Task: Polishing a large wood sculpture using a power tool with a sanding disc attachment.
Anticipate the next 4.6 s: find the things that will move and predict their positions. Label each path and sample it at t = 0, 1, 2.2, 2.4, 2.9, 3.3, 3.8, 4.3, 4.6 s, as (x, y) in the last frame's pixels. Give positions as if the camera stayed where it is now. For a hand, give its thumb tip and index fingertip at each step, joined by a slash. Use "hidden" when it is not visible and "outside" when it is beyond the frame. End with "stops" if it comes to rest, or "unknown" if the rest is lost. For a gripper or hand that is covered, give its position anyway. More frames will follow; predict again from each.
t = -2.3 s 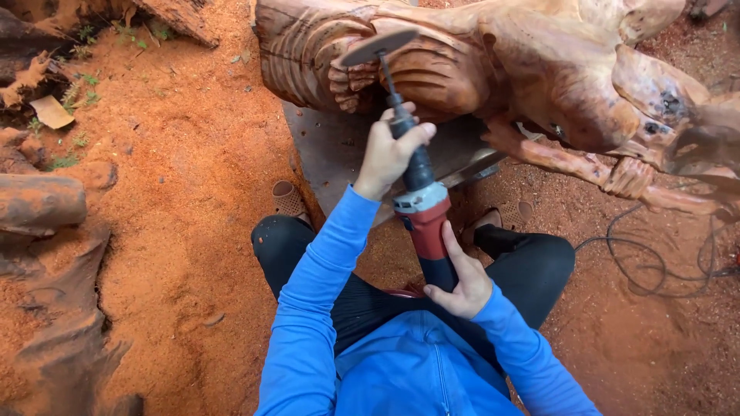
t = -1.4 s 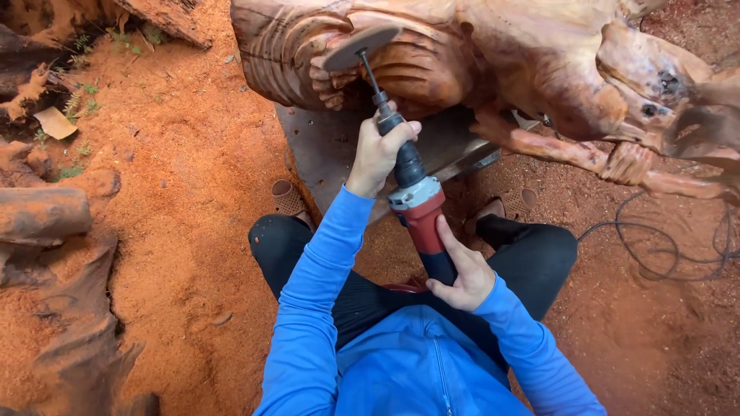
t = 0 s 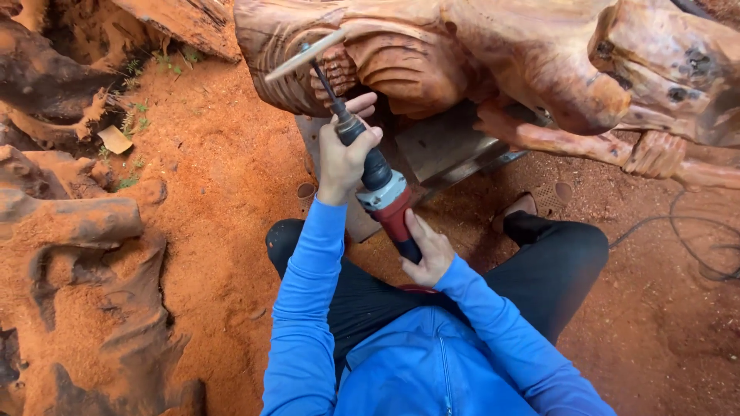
red and black power sander with disc: (383, 191) (379, 171) (381, 168) (382, 167) (383, 168) (381, 168) (391, 174) (389, 171) (384, 167)
left hand: (384, 128)/(381, 109) (389, 124)/(381, 127) (390, 123)/(381, 124) (388, 119)/(381, 124) (391, 119)/(381, 123) (392, 123)/(380, 127) (409, 129)/(396, 128) (417, 132)/(402, 133) (409, 128)/(396, 132)
right hand: (401, 258)/(409, 210) (372, 218)/(386, 193) (375, 207)/(385, 188) (376, 206)/(385, 187) (376, 207)/(384, 187) (372, 209)/(383, 188) (371, 213)/(385, 191) (363, 210)/(383, 182) (362, 209)/(377, 185)

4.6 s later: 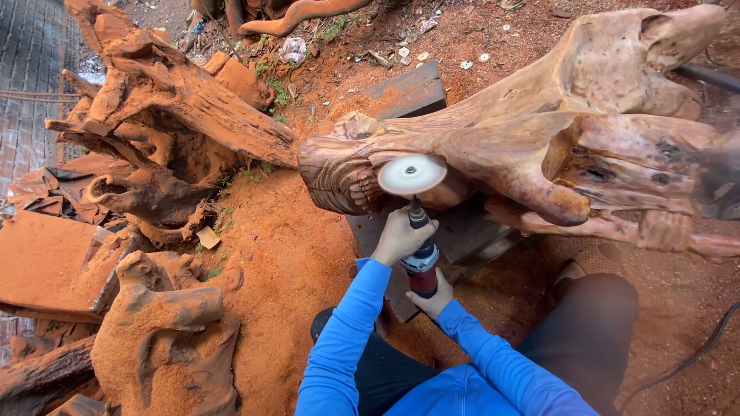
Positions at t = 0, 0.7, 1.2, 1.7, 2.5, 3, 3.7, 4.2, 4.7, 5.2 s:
red and black power sander with disc: (420, 254) (410, 266) (396, 261) (396, 265) (426, 331) (418, 287) (576, 360) outside outside (624, 132)
red plastic chair: hidden hidden hidden hidden hidden (386, 300) outside outside stops
left hand: (434, 224)/(424, 227) (425, 223)/(430, 223) (403, 202)/(409, 197) (402, 208)/(407, 201) (361, 319)/(368, 279) unknown
right hand: (406, 291)/(419, 268) (402, 325)/(419, 282) (394, 336)/(425, 268) (396, 345)/(425, 274) (451, 379)/(430, 292) (454, 297)/(421, 273) (702, 371)/(553, 324) outside outside outside/(602, 105)

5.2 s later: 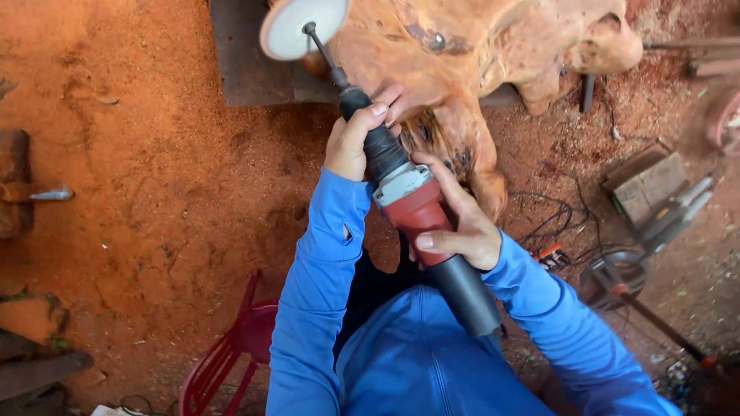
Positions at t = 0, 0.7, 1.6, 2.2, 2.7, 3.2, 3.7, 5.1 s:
red and black power sander with disc: (404, 186) (370, 160) (404, 152) (381, 216) (375, 231) (396, 263) (412, 285) (417, 320)
left hand: (386, 106)/(396, 99) (360, 83)/(375, 94) (415, 75)/(416, 80) (370, 143)/(382, 156) (366, 161)/(378, 177) (383, 196)/(396, 209) (386, 214)/(401, 218) (412, 270)/(413, 267)
right hand: (417, 248)/(415, 157) (375, 221)/(381, 130) (393, 215)/(418, 125) (385, 279)/(399, 187) (374, 285)/(391, 198) (396, 318)/(410, 233) (408, 339)/(420, 252) (424, 351)/(446, 293)

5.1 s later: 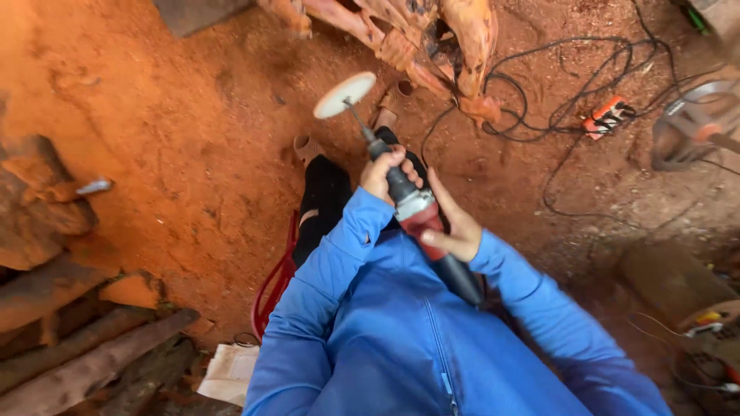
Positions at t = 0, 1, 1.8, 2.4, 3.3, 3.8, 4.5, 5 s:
red and black power sander with disc: (415, 206) (373, 280) (389, 223) (326, 185) (323, 127) (309, 117) (305, 110) (301, 106)
left hand: (402, 155)/(405, 152) outside (353, 290)/(345, 243) (276, 215)/(299, 210) (361, 100)/(362, 80) (347, 86)/(346, 70) (345, 80)/(340, 70) (334, 73)/(343, 44)
right hand: (422, 232)/(435, 164) (364, 312)/(357, 267) (371, 247)/(395, 199) (299, 204)/(362, 174) (299, 145)/(342, 127) (284, 132)/(328, 113) (276, 120)/(323, 101) (276, 121)/(319, 101)

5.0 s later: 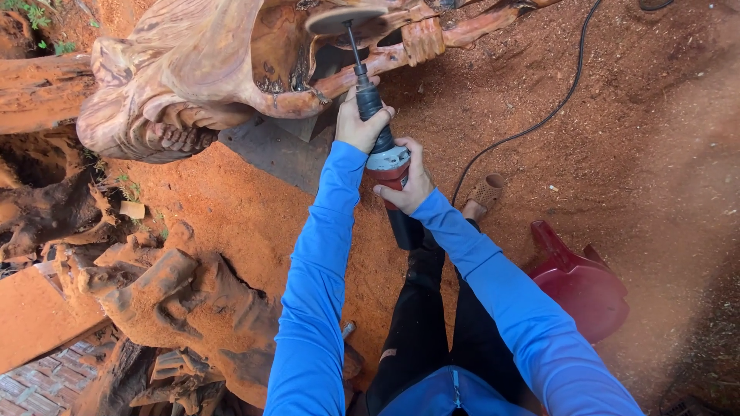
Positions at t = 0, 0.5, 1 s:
left hand: (390, 109)/(381, 82) (387, 110)/(382, 103) (397, 109)/(389, 100)

